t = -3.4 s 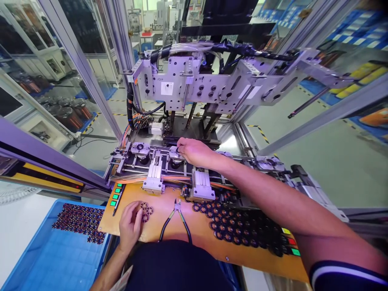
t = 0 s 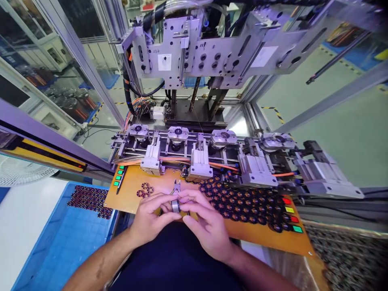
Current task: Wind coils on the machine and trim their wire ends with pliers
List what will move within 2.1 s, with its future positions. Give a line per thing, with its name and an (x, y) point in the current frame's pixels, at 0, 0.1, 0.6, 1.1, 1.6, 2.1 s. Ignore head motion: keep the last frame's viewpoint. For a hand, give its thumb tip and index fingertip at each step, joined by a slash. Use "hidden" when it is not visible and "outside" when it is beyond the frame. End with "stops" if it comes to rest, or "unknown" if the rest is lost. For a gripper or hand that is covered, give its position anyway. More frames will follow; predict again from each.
black unwound stator core: (175, 206) (176, 206) (229, 127) (226, 129) (226, 129) (230, 130)
left hand: (181, 217)/(181, 199) (182, 218)/(180, 199) (146, 195)/(141, 180) (152, 192)/(154, 181) (153, 192)/(151, 179) (151, 199)/(142, 181)
right hand: (184, 215)/(179, 211) (181, 213)/(176, 212) (228, 131)/(221, 134) (229, 131)/(222, 134) (241, 138)/(222, 134) (236, 183)/(229, 171)

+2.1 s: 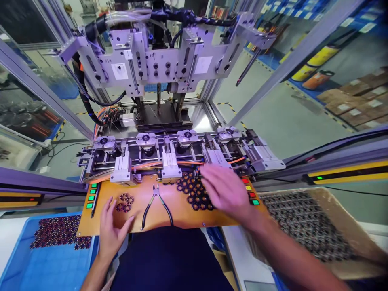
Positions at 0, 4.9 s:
left hand: (130, 215)/(117, 199) (105, 229)/(100, 219)

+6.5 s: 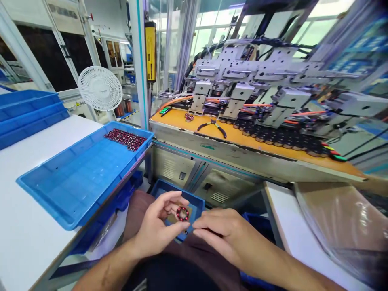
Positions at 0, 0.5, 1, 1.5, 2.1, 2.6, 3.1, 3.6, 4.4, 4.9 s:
red wire-wound coil: (182, 213) (198, 195) (195, 191) (197, 198) (201, 204) (202, 204) (212, 219) (208, 211) stops
left hand: (188, 224)/(182, 194) (193, 205)/(196, 180) (194, 201)/(192, 175) (196, 206)/(198, 188) (201, 212)/(204, 200) (202, 213)/(206, 200) (210, 226)/(215, 215) (205, 220)/(210, 207) (210, 223)/(216, 204) (209, 224)/(213, 209)
right hand: (193, 228)/(193, 235) (203, 205)/(207, 203) (209, 196)/(209, 202) (207, 201)/(207, 213) (213, 194)/(214, 207) (214, 202)/(216, 212) (209, 213)/(206, 204) (212, 205)/(215, 212) (219, 210)/(222, 218) (225, 217)/(218, 210)

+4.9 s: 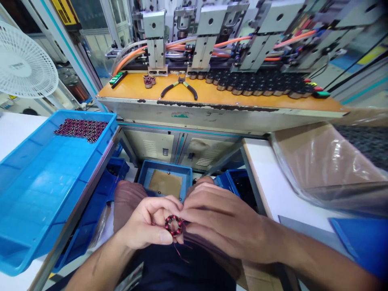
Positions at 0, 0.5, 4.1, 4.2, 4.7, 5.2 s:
red wire-wound coil: (174, 226) (174, 225) (167, 214) (161, 207) (165, 204) (167, 200)
left hand: (173, 246)/(179, 216) (173, 243)/(180, 217) (166, 231)/(176, 209) (163, 220)/(165, 205) (168, 214)/(155, 203) (170, 214)/(164, 203)
right hand: (192, 227)/(182, 221) (189, 231)/(183, 231) (179, 217)/(173, 222) (181, 211)/(176, 218) (175, 204)/(178, 214) (170, 211)/(169, 206)

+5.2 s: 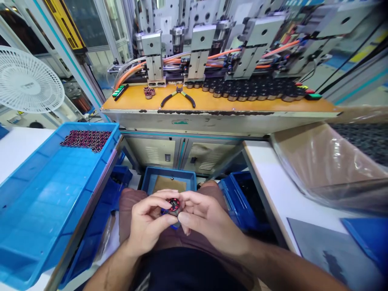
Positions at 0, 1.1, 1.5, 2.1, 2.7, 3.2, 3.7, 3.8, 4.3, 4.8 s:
black and green cutting pliers: (179, 93) (179, 93) (179, 93) (179, 93) (176, 97) (193, 169) (188, 227) (187, 228) (184, 223) (185, 224)
red wire-wound coil: (173, 206) (178, 210) (168, 204) (164, 206) (142, 197) (149, 202) (158, 199) stops
left hand: (177, 219)/(171, 209) (179, 219)/(181, 203) (169, 210)/(169, 203) (166, 214)/(170, 208) (144, 207)/(145, 201) (152, 210)/(152, 204) (159, 209)/(161, 202) stops
right hand: (177, 216)/(175, 211) (186, 214)/(184, 218) (190, 194)/(194, 206) (178, 202)/(189, 214) (168, 112)/(173, 101) (191, 184)/(182, 174) (204, 262)/(181, 219) (203, 260)/(180, 217) (197, 254)/(174, 213) (197, 253)/(172, 218)

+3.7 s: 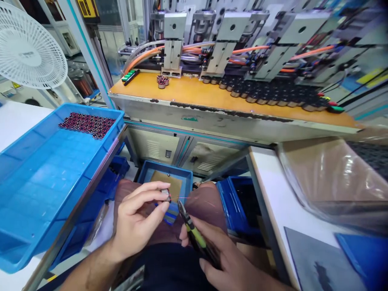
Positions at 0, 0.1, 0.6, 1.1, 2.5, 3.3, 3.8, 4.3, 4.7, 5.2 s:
black and green cutting pliers: (192, 226) (190, 227) (189, 221) (189, 223) (190, 224) (189, 195) (187, 129) (186, 92) (185, 88) (185, 80)
red wire-wound coil: (166, 195) (165, 195) (165, 196) (165, 196) (165, 206) (153, 200) (102, 214) (80, 146) (85, 138) hidden
left hand: (165, 205)/(170, 198) (165, 206)/(169, 199) (164, 207)/(169, 200) (164, 207)/(168, 201) (162, 219)/(153, 206) (151, 205)/(151, 191) (108, 220)/(109, 204) (87, 143)/(85, 142) (91, 138)/(88, 135) (144, 90)/(138, 77)
right hand: (205, 262)/(188, 218) (204, 260)/(187, 215) (200, 254)/(181, 211) (198, 253)/(177, 216) (204, 261)/(188, 216) (193, 206)/(180, 181) unknown

